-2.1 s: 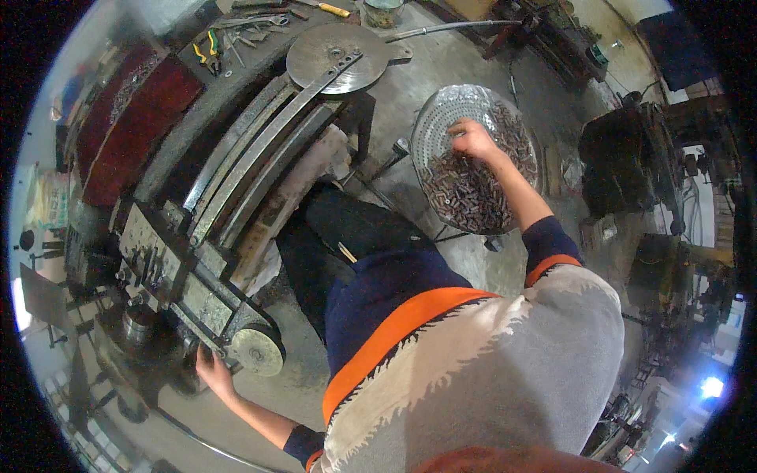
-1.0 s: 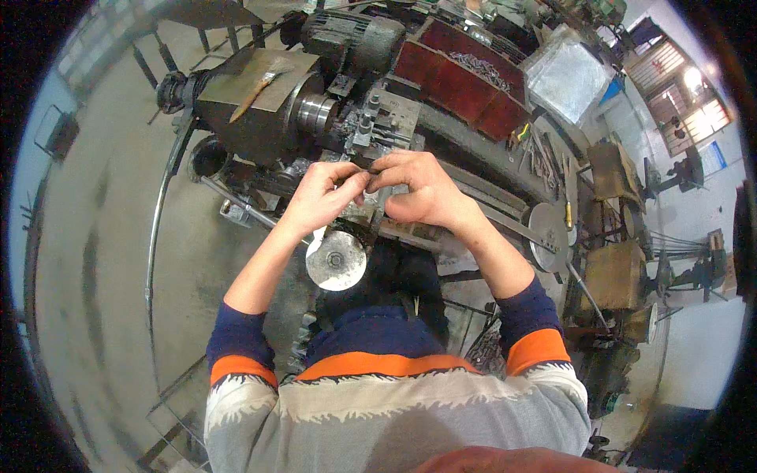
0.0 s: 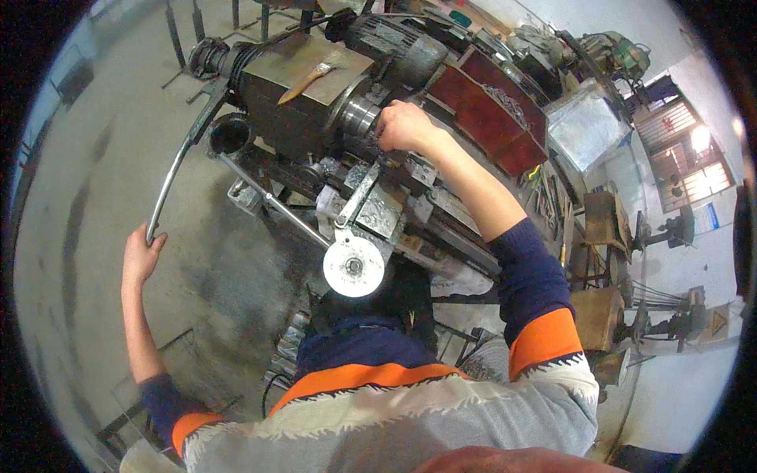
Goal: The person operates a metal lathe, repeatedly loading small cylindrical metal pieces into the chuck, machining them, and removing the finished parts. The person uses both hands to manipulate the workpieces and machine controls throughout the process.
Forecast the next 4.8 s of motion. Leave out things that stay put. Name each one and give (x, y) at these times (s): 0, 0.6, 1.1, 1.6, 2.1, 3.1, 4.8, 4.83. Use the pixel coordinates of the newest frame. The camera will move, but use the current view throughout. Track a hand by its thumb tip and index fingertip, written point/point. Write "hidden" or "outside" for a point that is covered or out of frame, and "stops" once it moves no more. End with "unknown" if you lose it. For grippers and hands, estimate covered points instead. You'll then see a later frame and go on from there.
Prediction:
long steel chuck clamping lever: (162, 201) (125, 182) (133, 159) (144, 158) stops
steel cross-slide lever with pale disc: (276, 203) (276, 203) (276, 203) (276, 203) (276, 203) (277, 213) (244, 263) (245, 263)
steel feed lever with grey disc: (573, 332) (573, 332) (573, 332) (573, 332) (573, 332) (541, 346) stops
lathe carriage with tool block: (414, 143) (414, 143) (414, 143) (414, 143) (414, 143) (407, 148) (412, 163) (411, 162)
left hand: (162, 237)/(152, 235) (104, 207)/(105, 203) (114, 182)/(113, 181) (196, 184)/(194, 177) (219, 191)/(215, 184) (236, 152)/(237, 158) (176, 246)/(172, 242) (177, 244)/(172, 240)
right hand: (388, 143)/(382, 136) (395, 146)/(388, 136) (390, 145)/(384, 135) (432, 161)/(422, 138) (549, 291)/(554, 277) (531, 363)/(537, 361) stops

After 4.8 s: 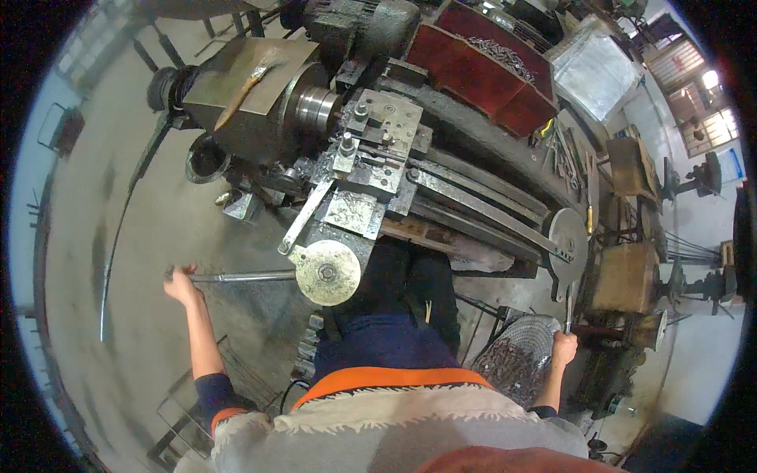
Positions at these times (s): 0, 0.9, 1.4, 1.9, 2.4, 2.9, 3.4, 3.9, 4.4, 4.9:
small cylindrical metal piece: (338, 113) (338, 113) (338, 113) (338, 113) (338, 113) (340, 109) (343, 104) (324, 143) (337, 118) (342, 111)
long steel chuck clamping lever: (123, 213) (123, 213) (123, 213) (123, 213) (123, 213) (132, 236) (143, 236) (130, 263) (130, 263) (143, 236)
steel feed lever with grey disc: (569, 319) (590, 309) (595, 321) stops
left hand: (179, 268)/(175, 265) (175, 280)/(175, 280) (223, 207)/(214, 197) (233, 205)/(227, 200) (176, 200)/(172, 187) (139, 267)/(125, 272) (156, 255)/(149, 257) (301, 139)/(325, 151) (239, 157)/(243, 152) (151, 270)/(142, 267)
right hand: (562, 335)/(565, 339) (582, 313)/(588, 315) (554, 325)/(568, 318) (568, 307)/(574, 298) (510, 148)/(496, 121) (334, 115)/(339, 108) (350, 105)/(349, 99) (351, 184)/(318, 161) (354, 136)/(340, 123) (347, 120)/(342, 114)

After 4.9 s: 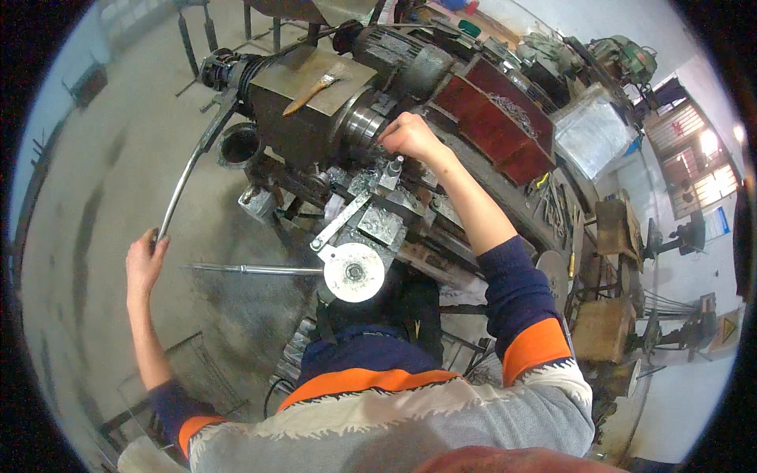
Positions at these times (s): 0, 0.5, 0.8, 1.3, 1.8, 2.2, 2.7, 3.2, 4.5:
long steel chuck clamping lever: (174, 199) (141, 180) (145, 164) (150, 173) stops
steel cross-slide lever with pale disc: (252, 270) (252, 270) (252, 270) (252, 270) (257, 270) (261, 266) (260, 260) (261, 260) (304, 211)
steel feed lever with grey disc: (575, 345) (575, 345) (575, 345) (575, 345) (568, 336) (552, 346) (545, 348) (547, 346) (571, 344)
lathe carriage with tool block: (408, 183) (408, 183) (408, 183) (408, 183) (409, 179) (409, 175) (412, 173) (410, 170) (415, 158)
left hand: (166, 238)/(155, 232) (118, 206)/(118, 200) (134, 182)/(133, 173) (238, 191)/(239, 186) (196, 245)/(193, 239) (191, 237)/(189, 237) (189, 225)/(188, 223) (188, 226)/(187, 222) (244, 155)/(237, 150)
right hand: (388, 147)/(383, 141) (389, 143)/(392, 141) (389, 144)/(388, 139) (531, 247)/(530, 232) (562, 343)/(567, 340) (544, 362)/(549, 360) (535, 365)/(539, 363) (537, 361)/(546, 358) (566, 338)/(571, 340)

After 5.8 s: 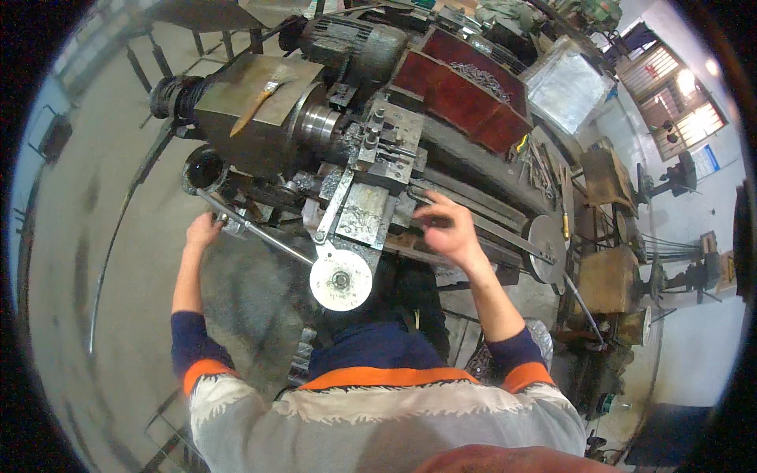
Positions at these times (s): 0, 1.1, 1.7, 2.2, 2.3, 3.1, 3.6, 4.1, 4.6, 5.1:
long steel chuck clamping lever: (121, 215) (121, 215) (121, 215) (121, 215) (121, 215) (121, 215) (121, 215) (121, 215) (120, 226) (156, 239)
left hand: (220, 223)/(212, 217) (355, 151)/(346, 146) (336, 163)/(329, 158) (337, 157)/(330, 157) (331, 166)/(327, 160) (306, 183)/(303, 175) (299, 187)/(296, 178) (223, 196)/(220, 184) (117, 264)/(104, 255) (156, 281)/(145, 289)
right hand: (429, 232)/(419, 213) (412, 229)/(412, 202) (434, 234)/(430, 210) (439, 246)/(438, 220) (435, 243)/(435, 219) (414, 213)/(419, 182) (389, 211)/(388, 176) (447, 229)/(448, 203) (353, 147)/(350, 139) (346, 140)/(350, 133)

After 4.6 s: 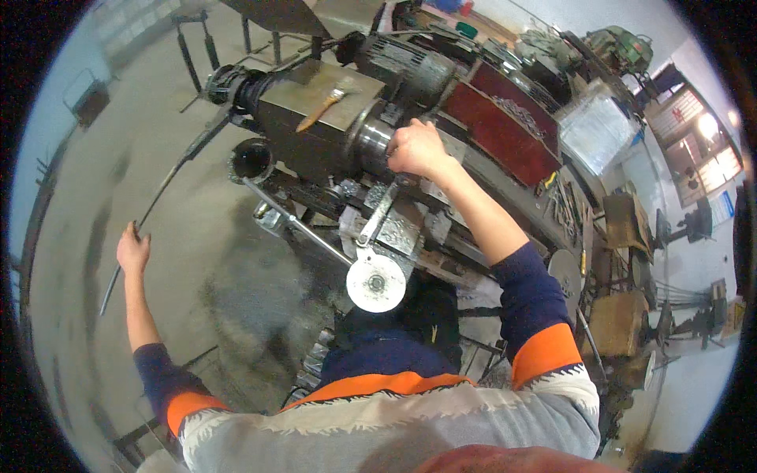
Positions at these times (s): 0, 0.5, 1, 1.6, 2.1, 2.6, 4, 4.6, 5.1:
small cylindrical metal piece: (394, 150) (399, 155) (405, 160) (478, 249) (474, 243) (534, 118) hidden hidden hidden
small cylindrical metal piece: hidden hidden hidden hidden hidden hidden (493, 369) (501, 360) (459, 258)
long steel chuck clamping lever: (156, 199) (193, 218) (201, 201) stops
left hand: (145, 234)/(133, 223) (185, 258)/(172, 263) (221, 243)/(215, 226) (467, 256)/(479, 242) (458, 247)/(465, 237) (346, 209)/(344, 202) (300, 203)/(298, 192) (310, 204)/(310, 195) (466, 252)/(459, 243)
right hand: (399, 162)/(397, 155) (393, 156)/(397, 150) (417, 192)/(407, 169) (479, 292)/(468, 259) (480, 280)/(468, 254) (526, 140)/(528, 124) (496, 376)/(501, 373) (502, 367)/(506, 361) (482, 303)/(482, 271)

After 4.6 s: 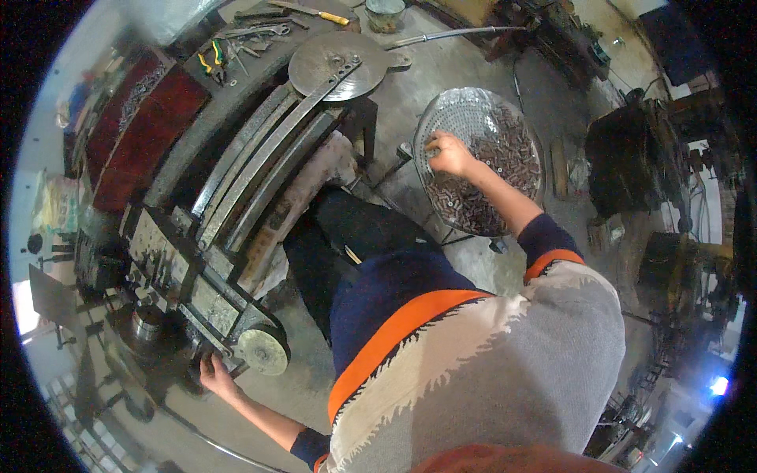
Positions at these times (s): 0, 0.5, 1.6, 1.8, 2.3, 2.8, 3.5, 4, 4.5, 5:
small cylindrical metal piece: (431, 151) (253, 242) (159, 273) (160, 272) (165, 258) (167, 270) (166, 288) (166, 288) hidden hidden
long steel chuck clamping lever: (213, 443) (213, 443) (210, 452) (232, 450) (232, 457) (214, 460) (221, 466) stops
steel feed lever with grey disc: (455, 33) (455, 33) (455, 33) (455, 33) (455, 33) (455, 33) (455, 33) (456, 38) (456, 78) (460, 83)
left hand: (213, 355)/(207, 349) (221, 294)/(216, 288) (212, 447)/(207, 446) (256, 464)/(255, 466) (263, 470)/(262, 472) (231, 460)/(225, 461) (243, 381)/(234, 384) (204, 384)/(215, 387) (202, 378)/(205, 378) (202, 378)/(204, 379)
right hand: (436, 162)/(431, 152) (288, 269)/(246, 270) (164, 298)/(157, 292) (164, 296)/(160, 291) (162, 293)/(158, 287) (164, 292)/(160, 288) (344, 83)/(325, 64) (446, 50)/(444, 38) (479, 99)/(485, 94) (479, 103)/(487, 96)

